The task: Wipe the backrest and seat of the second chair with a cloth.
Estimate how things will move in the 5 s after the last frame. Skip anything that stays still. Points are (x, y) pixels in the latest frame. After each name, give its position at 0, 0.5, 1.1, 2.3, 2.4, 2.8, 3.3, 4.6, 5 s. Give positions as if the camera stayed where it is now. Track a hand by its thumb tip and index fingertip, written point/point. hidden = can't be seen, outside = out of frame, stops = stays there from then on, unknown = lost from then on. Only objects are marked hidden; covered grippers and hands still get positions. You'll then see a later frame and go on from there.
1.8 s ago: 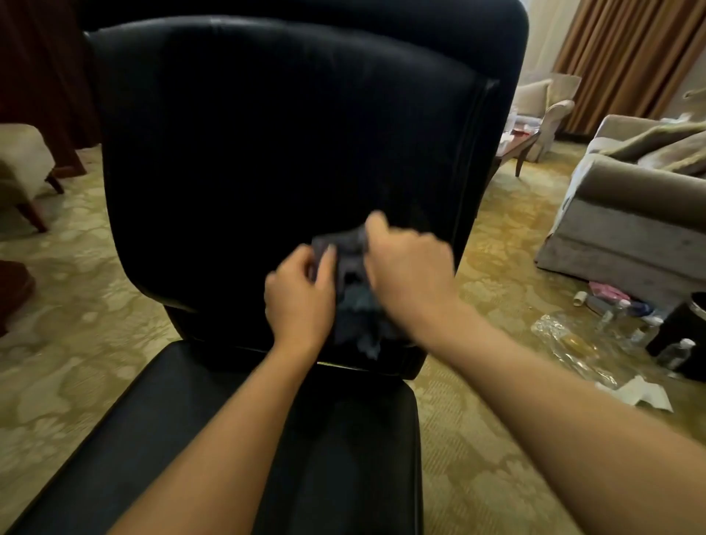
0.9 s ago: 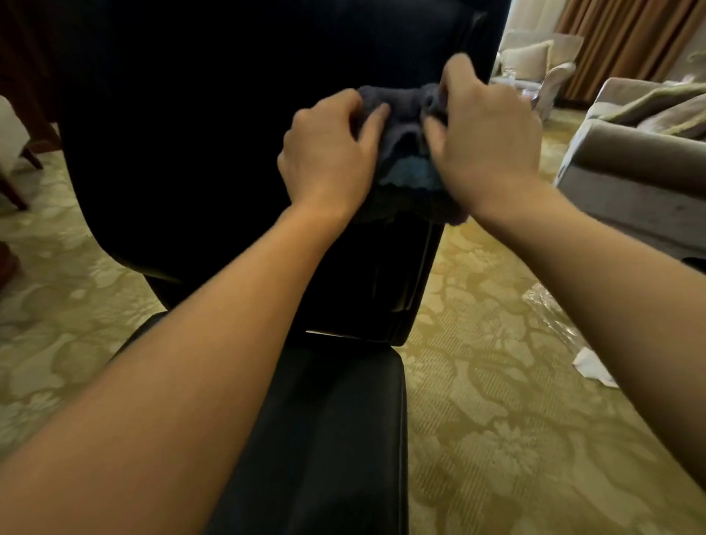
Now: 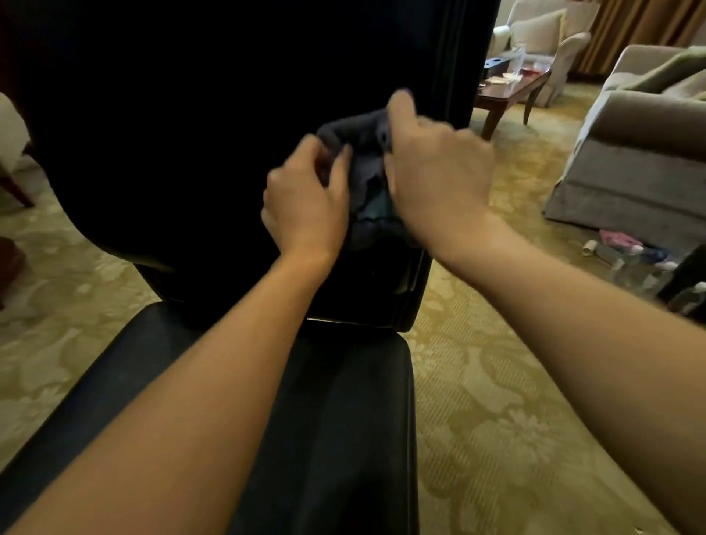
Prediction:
gray and blue cloth: (366, 176) (398, 351) (376, 287) (329, 143) (331, 156) (355, 330) (322, 118) outside outside
black leather swivel chair: (265, 226) (281, 243) (270, 255) (233, 244) (235, 245) (261, 247) (221, 252) (168, 441) (220, 456)
left hand: (344, 141)/(330, 165) (374, 322)/(367, 350) (333, 258)/(338, 268) (290, 109)/(283, 123) (300, 143)/(293, 153) (331, 311)/(331, 316) (268, 96)/(269, 106) outside/(258, 527) outside
right hand: (405, 148)/(409, 112) (413, 332)/(424, 331) (388, 256)/(389, 256) (329, 107)/(343, 126) (339, 133)/(350, 146) (368, 309)/(374, 319) (332, 90)/(338, 102) (320, 520)/(325, 498) outside

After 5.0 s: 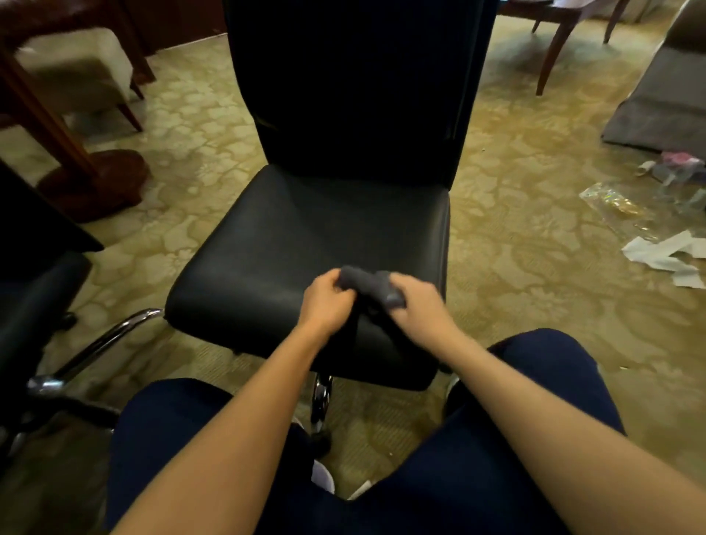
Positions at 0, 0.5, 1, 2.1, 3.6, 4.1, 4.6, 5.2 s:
gray and blue cloth: (371, 290) (268, 350) (332, 329) (383, 356) (492, 296) (477, 268) (493, 204) (562, 101)
black leather swivel chair: (355, 154) (336, 156) (339, 159) (402, 152) (460, 171) (470, 165) (485, 149) (503, 89)
left hand: (354, 294)/(358, 287) (256, 372)/(259, 366) (324, 332)/(315, 334) (372, 344)/(363, 338) (470, 291)/(475, 287) (466, 283)/(477, 291) (464, 212)/(474, 224) (531, 123)/(525, 130)
right hand: (386, 306)/(381, 289) (279, 381)/(271, 363) (338, 346)/(343, 343) (391, 352)/(386, 350) (503, 297)/(505, 291) (480, 279)/(489, 260) (505, 209)/(516, 199) (573, 110)/(584, 100)

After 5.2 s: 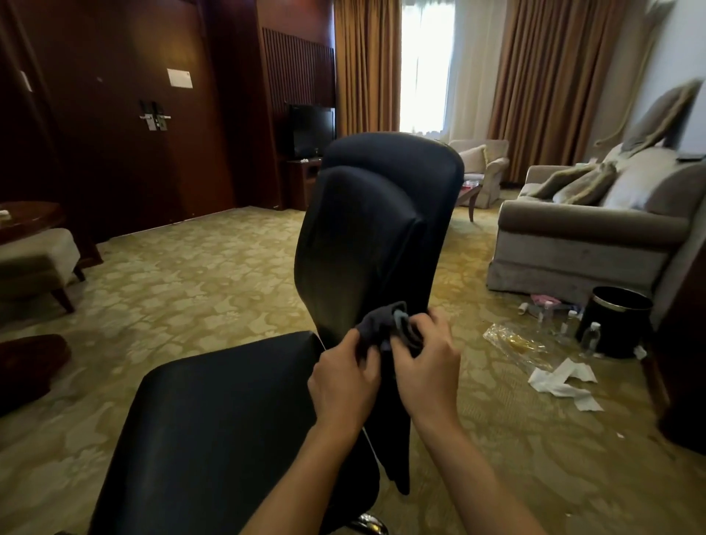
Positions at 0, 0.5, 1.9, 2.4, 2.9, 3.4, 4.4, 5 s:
gray and blue cloth: (386, 329) (380, 330) (58, 218) (300, 199) (59, 235) (408, 186) (474, 206) (433, 315)
black leather swivel chair: (347, 325) (344, 336) (288, 392) (298, 376) (255, 420) (269, 396) (175, 390) (178, 343)
left hand: (372, 342)/(370, 346) (348, 318)/(345, 327) outside (261, 104)/(217, 113) outside (382, 132)/(350, 118) (462, 164)/(454, 140) (423, 360)/(421, 320)
right hand: (393, 334)/(396, 329) (379, 347)/(388, 347) (91, 147)/(126, 23) (317, 107)/(301, 113) (75, 120)/(82, 117) (413, 125)/(398, 126) (483, 169)/(467, 167) (439, 313)/(430, 303)

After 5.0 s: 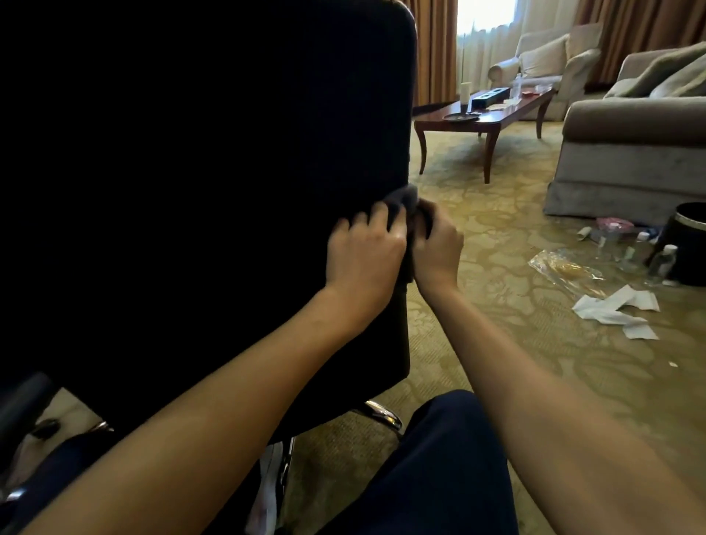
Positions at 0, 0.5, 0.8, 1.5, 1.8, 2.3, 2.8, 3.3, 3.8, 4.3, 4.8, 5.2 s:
gray and blue cloth: (406, 212) (403, 307) (403, 346) (376, 383) (321, 413) (195, 430) (116, 403) outside outside outside outside outside
black leather swivel chair: (210, 259) (218, 263) (228, 269) (249, 297) (273, 293) (293, 281) (294, 274) (234, 287) stops
left hand: (383, 252)/(391, 216) (387, 347)/(397, 308) (400, 367)/(396, 342) (364, 389)/(361, 383) (303, 413)/(302, 406) (173, 440)/(178, 430) (87, 417)/(89, 405) outside outside outside outside outside
right hand: (416, 212)/(410, 203) (408, 305)/(403, 297) (412, 345)/(420, 326) (384, 373)/(387, 375) (338, 395)/(339, 394) (208, 432)/(210, 426) (131, 400)/(144, 391) (9, 411)/(22, 399) outside outside outside outside

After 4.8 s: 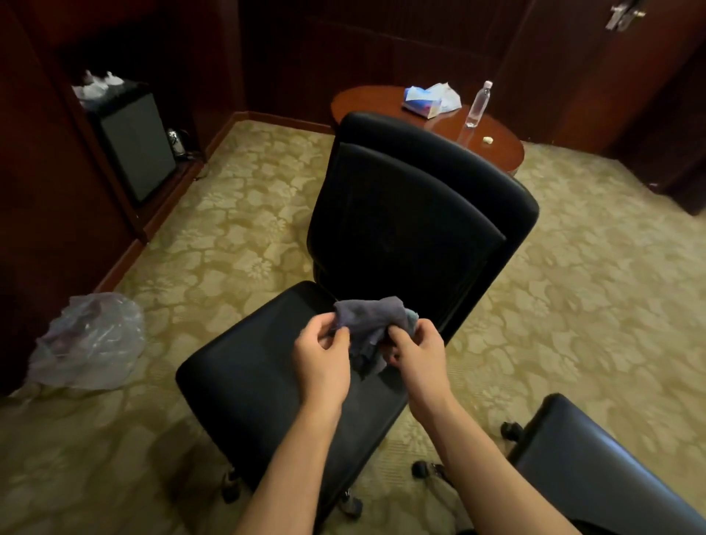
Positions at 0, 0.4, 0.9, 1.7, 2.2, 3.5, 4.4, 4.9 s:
gray and blue cloth: (372, 328) (376, 279) (378, 243) (376, 189) (343, 207) (315, 207) (315, 201) (273, 203)
black leather swivel chair: (370, 292) (370, 292) (370, 292) (370, 292) (391, 316) (413, 334) (416, 341) (390, 321)
left hand: (341, 327)/(341, 314) (353, 272)/(353, 269) (372, 241)/(366, 237) (367, 187)/(365, 185) (338, 198)/(333, 200) (313, 209)/(318, 210) (315, 197)/(316, 197) (273, 197)/(274, 193)
right hand: (389, 325)/(395, 330) (391, 264)/(392, 273) (385, 244)/(391, 247) (382, 190)/(386, 190) (351, 211)/(354, 214) (314, 204)/(317, 205) (314, 203)/(317, 206) (279, 206)/(281, 207)

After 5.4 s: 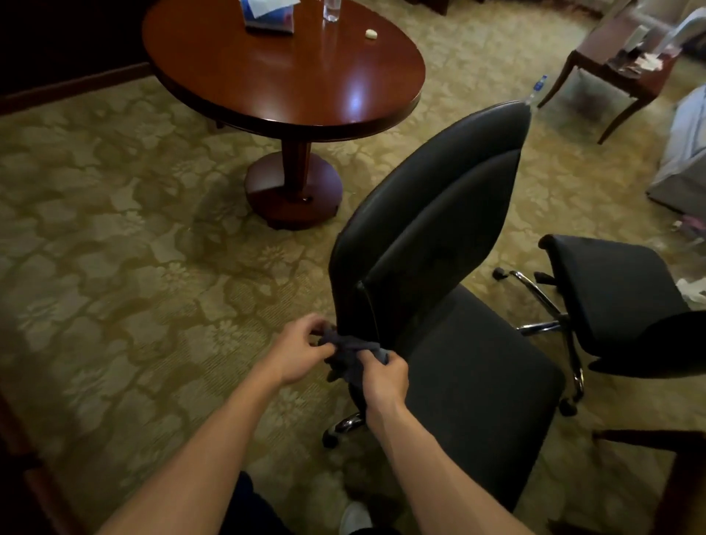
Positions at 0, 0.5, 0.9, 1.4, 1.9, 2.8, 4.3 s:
gray and blue cloth: (351, 355) (265, 295) (228, 232) (209, 151) (211, 120) (247, 49) (261, 99)
black leather swivel chair: (425, 303) (457, 340) stops
left hand: (334, 346)/(336, 337) (258, 278)/(256, 276) (221, 203)/(225, 206) (200, 129)/(213, 137) (197, 119)/(213, 111) (232, 44)/(237, 39) (255, 93)/(259, 91)
right hand: (363, 351)/(362, 352) (281, 291)/(278, 302) (245, 211)/(249, 215) (223, 136)/(222, 141) (225, 114)/(222, 115) (270, 61)/(258, 39) (271, 92)/(275, 101)

